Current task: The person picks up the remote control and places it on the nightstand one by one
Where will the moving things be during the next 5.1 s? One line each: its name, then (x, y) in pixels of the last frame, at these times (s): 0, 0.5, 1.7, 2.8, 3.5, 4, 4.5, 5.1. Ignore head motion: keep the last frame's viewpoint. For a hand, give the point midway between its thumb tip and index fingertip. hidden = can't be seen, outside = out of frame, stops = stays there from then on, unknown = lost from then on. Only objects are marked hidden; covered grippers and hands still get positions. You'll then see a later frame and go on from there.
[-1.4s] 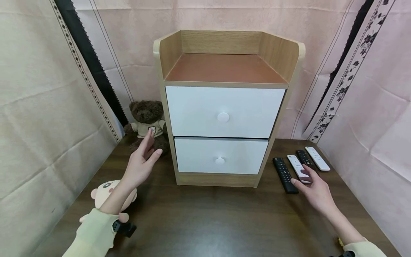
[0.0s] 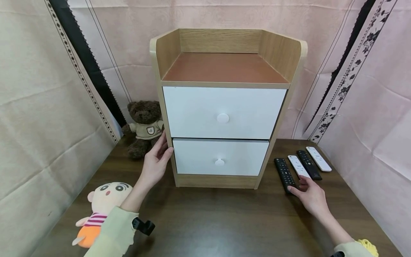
large black remote control: (286, 176) (286, 177) (288, 176) (305, 165) (317, 154) (325, 148) (331, 138) (324, 122)
right hand: (292, 182) (290, 183) (293, 189) (315, 178) (329, 172) (340, 169) (346, 162) (335, 148)

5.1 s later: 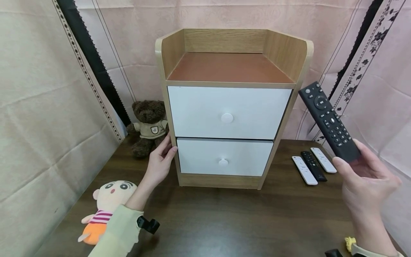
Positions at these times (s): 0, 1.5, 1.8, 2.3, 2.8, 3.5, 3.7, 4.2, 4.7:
large black remote control: (330, 122) (278, 78) (266, 66) (245, 52) (221, 48) (204, 53) (202, 56) (203, 62) (200, 63)
right hand: (341, 149) (292, 101) (282, 86) (255, 66) (228, 62) (208, 63) (204, 64) (202, 70) (197, 72)

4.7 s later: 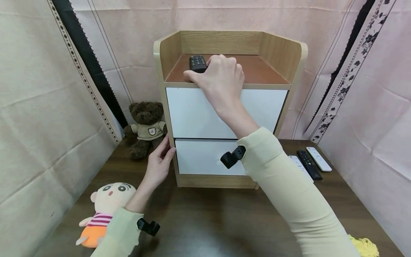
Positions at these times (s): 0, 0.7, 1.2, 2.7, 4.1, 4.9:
right hand: (195, 73) (193, 77) (213, 69) (317, 151) (307, 177) (305, 180)

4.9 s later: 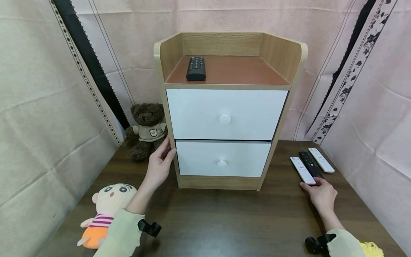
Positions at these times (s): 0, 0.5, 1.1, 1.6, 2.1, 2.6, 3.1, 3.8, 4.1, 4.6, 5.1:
white remote control: (302, 171) (303, 171) (304, 172) (307, 169) (315, 159) (318, 145) (323, 131) (328, 116) (314, 108) (283, 89) (259, 64)
right hand: (307, 181) (307, 181) (310, 180) (314, 178) (324, 171) (329, 159) (335, 147) (341, 136) (328, 129) (300, 109) (271, 82)

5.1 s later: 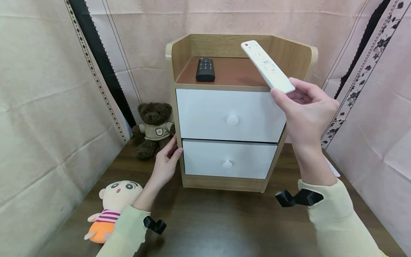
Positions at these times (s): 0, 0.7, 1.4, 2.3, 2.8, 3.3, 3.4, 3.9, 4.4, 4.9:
white remote control: (268, 67) (240, 59) (231, 62) (227, 70) stops
right hand: (279, 85) (245, 69) (232, 70) (225, 75) (246, 70) (296, 82) (311, 89) (333, 125) (332, 157) (328, 177)

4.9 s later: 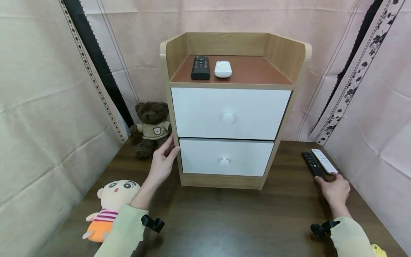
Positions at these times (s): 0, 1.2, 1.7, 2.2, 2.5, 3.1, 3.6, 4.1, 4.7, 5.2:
slim black remote control: (315, 166) (316, 168) (316, 168) (318, 168) (317, 168) (319, 169) (327, 159) (333, 140) (335, 128) (336, 121)
right hand: (325, 174) (321, 176) (322, 176) (324, 176) (323, 175) (328, 174) (335, 167) (342, 152) (348, 143) (348, 138)

